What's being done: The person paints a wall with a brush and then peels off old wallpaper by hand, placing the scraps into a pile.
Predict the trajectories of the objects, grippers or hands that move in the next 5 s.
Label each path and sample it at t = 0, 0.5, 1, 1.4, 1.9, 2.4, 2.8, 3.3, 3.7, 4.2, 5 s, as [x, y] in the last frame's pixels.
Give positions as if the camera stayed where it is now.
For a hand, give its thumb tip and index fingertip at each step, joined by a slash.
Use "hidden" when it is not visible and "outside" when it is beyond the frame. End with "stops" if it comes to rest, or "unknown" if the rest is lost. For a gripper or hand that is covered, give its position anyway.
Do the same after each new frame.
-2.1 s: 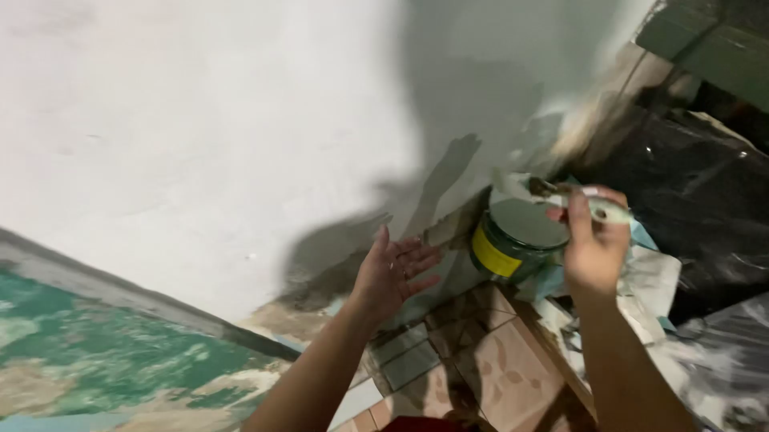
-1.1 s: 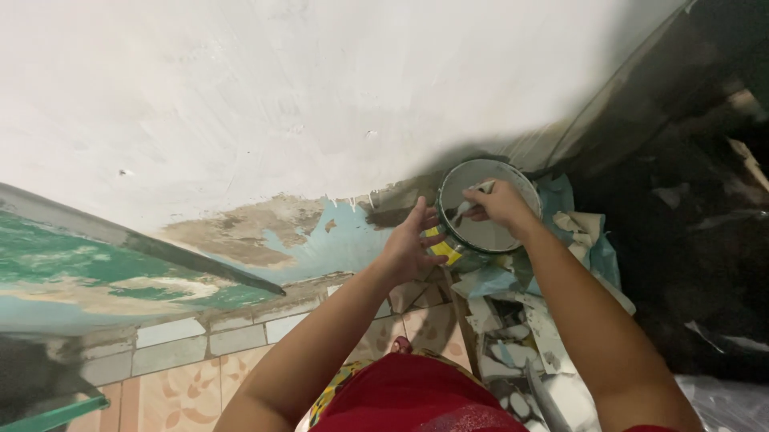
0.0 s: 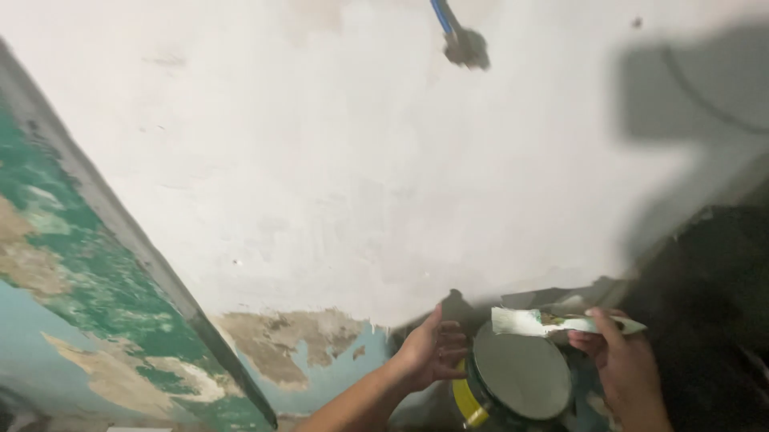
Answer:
paintbrush with green handle: [559, 323] [397, 160] [360, 107] [346, 6] [308, 58] [329, 128] [377, 84] [379, 54] [374, 176] [361, 179] [454, 113]
left hand: [436, 306]/[455, 326] [327, 165]/[395, 170] [322, 129]/[391, 146] [327, 126]/[398, 146] [302, 127]/[372, 146] [306, 153]/[360, 171] [324, 156]/[387, 172] [337, 168]/[400, 187] [347, 177]/[401, 198] [345, 189]/[392, 198] [369, 180]/[424, 202]
right hand: [597, 314]/[589, 315] [393, 228]/[394, 222] [349, 174]/[348, 158] [347, 100]/[331, 75] [310, 141]/[301, 127] [321, 193]/[320, 179] [366, 149]/[363, 132] [372, 130]/[363, 107] [361, 228]/[355, 219] [355, 232]/[350, 221] [441, 174]/[436, 158]

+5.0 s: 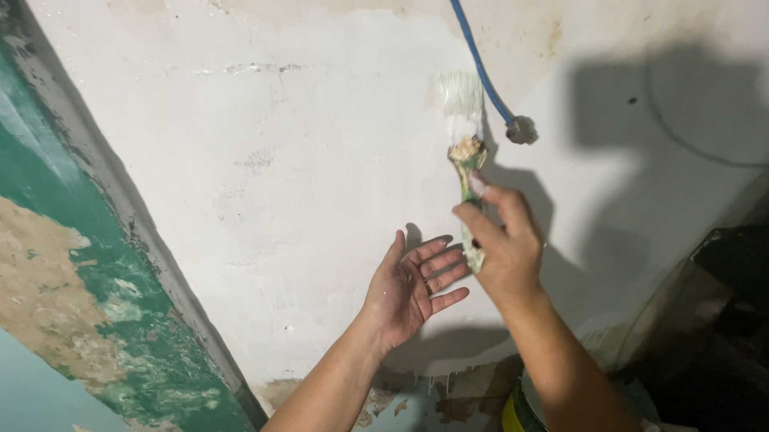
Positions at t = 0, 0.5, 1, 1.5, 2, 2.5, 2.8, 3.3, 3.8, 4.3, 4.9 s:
paintbrush with green handle: [467, 166] [485, 234] [534, 144] [516, 163] [522, 210] [470, 225] [483, 141] [444, 243] [421, 229] [461, 122] [524, 119]
blue cable with plug: [482, 73] [482, 73] [482, 73] [446, 93] [407, 90] [388, 98] [379, 108] [347, 101] [347, 101] [383, 95] [404, 93]
left hand: [397, 233]/[448, 245] [397, 231]/[446, 241] [445, 168]/[478, 159] [449, 156]/[480, 134] [402, 174]/[424, 150] [367, 191]/[402, 166] [360, 200]/[394, 173] [328, 200]/[358, 168] [321, 201]/[355, 169] [345, 192]/[383, 166] [370, 191]/[402, 164]
right hand: [464, 217]/[460, 204] [476, 284]/[476, 281] [530, 194]/[533, 183] [516, 212]/[516, 199] [505, 255]/[513, 249] [459, 270]/[460, 257] [466, 187]/[473, 181] [432, 294]/[434, 284] [411, 271]/[422, 259] [439, 179]/[443, 169] [506, 156]/[517, 154]

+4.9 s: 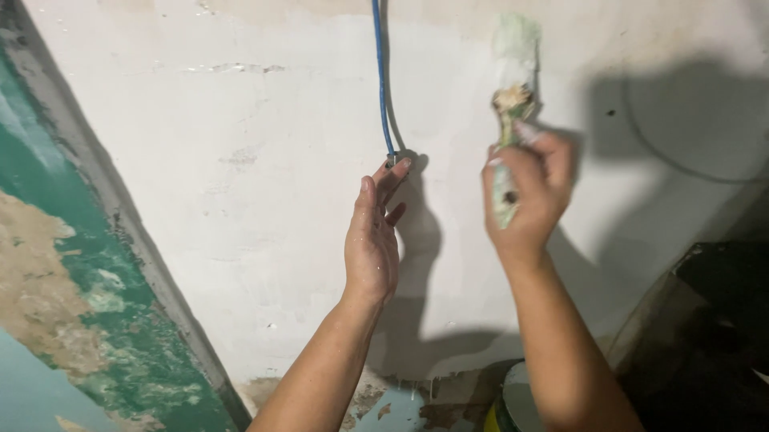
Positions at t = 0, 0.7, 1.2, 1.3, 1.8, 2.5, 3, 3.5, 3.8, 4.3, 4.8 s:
paintbrush with green handle: [511, 115] [530, 147] [543, 148] [544, 111] [529, 166] [554, 113] [542, 182] [501, 170] [631, 92] [629, 130] [566, 188]
blue cable with plug: [382, 84] [422, 116] stops
left hand: [361, 183]/[395, 160] [445, 232]/[481, 229] [467, 234]/[504, 236] [468, 233]/[506, 234] [463, 239]/[501, 239] [460, 239]/[498, 237] [466, 243]/[504, 245] [463, 238]/[501, 244] [467, 239]/[505, 240] [469, 237]/[508, 238] [477, 241]/[515, 246]
right hand: [495, 151]/[504, 149] [513, 187]/[520, 181] [526, 189]/[535, 183] [526, 151]/[535, 146] [513, 204]/[522, 205] [531, 150]/[536, 148] [526, 214]/[534, 218] [492, 208]/[500, 193] [599, 121]/[603, 120] [603, 161]/[614, 153] [549, 223]/[555, 212]

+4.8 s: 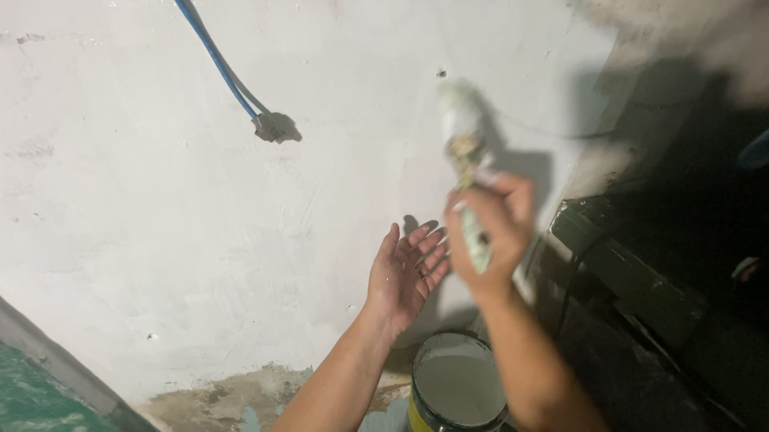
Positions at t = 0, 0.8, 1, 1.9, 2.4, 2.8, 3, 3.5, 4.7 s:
paintbrush with green handle: [465, 166] [543, 63] [441, 114] [507, 25] [509, 27] [354, 185] [479, 121] [356, 254] [312, 353]
left hand: [394, 227]/[432, 228] [393, 218]/[433, 219] [392, 213]/[433, 215] [375, 195]/[421, 194] [361, 191]/[407, 187] [349, 210]/[392, 205] [347, 219]/[392, 216] [322, 268]/[358, 264] [280, 351]/[315, 343]
right hand: [453, 202]/[456, 191] [512, 90]/[522, 87] [429, 152]/[430, 138] [476, 69]/[481, 51] [476, 80]/[480, 67] [361, 222]/[358, 213] [461, 153]/[463, 149] [346, 299]/[345, 288] [308, 386]/[306, 378]

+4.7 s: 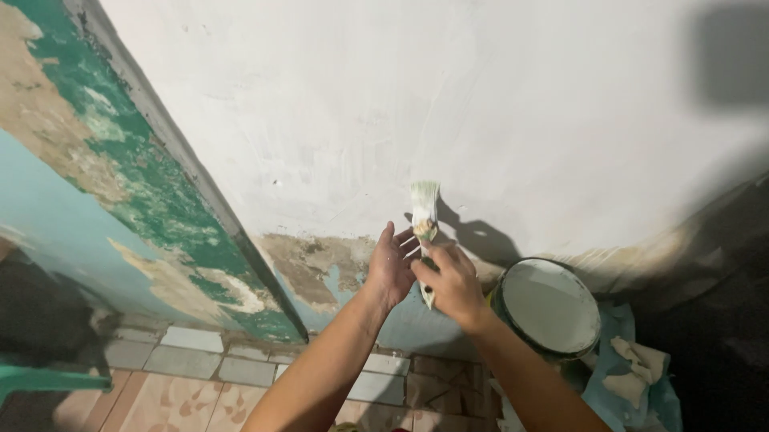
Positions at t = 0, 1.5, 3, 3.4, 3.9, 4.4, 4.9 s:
paintbrush with green handle: [425, 238] [418, 157] [502, 287] [575, 308] [532, 298] [556, 298] [567, 297]
left hand: [389, 225]/[419, 228] [319, 246]/[348, 254] [397, 267]/[416, 282] [465, 282]/[473, 293] [494, 308]/[499, 312] [496, 299]/[504, 311] [497, 296]/[506, 313]
right hand: [415, 266]/[415, 258] [408, 203]/[403, 193] [494, 317]/[494, 304] [566, 309]/[575, 301] [529, 306]/[535, 296] [565, 286]/[560, 288] [593, 290]/[584, 291]

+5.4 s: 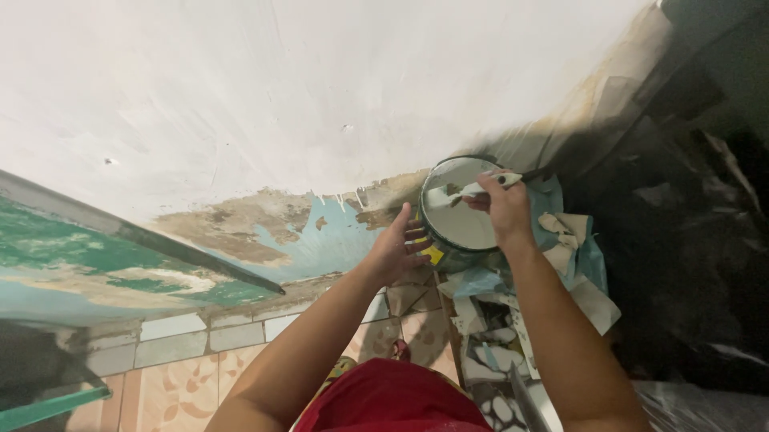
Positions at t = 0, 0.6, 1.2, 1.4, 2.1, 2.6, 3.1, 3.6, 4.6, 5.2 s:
paintbrush with green handle: [469, 190] [512, 163] [477, 180] [474, 179] [478, 167] [480, 169] [532, 150] [621, 97] [611, 96] [569, 114]
green paint can with yellow label: [463, 210] [469, 209] [464, 211] [461, 210] [465, 225] [470, 229] [472, 231] [467, 229] [465, 223] [460, 224]
left hand: [406, 206]/[424, 223] [429, 216]/[421, 218] [430, 221]/[418, 210] [429, 221]/[419, 209] [424, 230]/[417, 207] [428, 231]/[421, 207] [432, 229]/[428, 203] [431, 221]/[426, 198] [431, 213]/[429, 193] [432, 213]/[430, 193]
right hand: [483, 175]/[481, 176] [528, 161]/[531, 159] [475, 190]/[475, 177] [477, 198]/[473, 185] [478, 178]/[484, 160] [485, 180]/[481, 167] [537, 155]/[541, 147] [602, 131]/[609, 119] [592, 114]/[600, 116] [549, 141]/[561, 140]

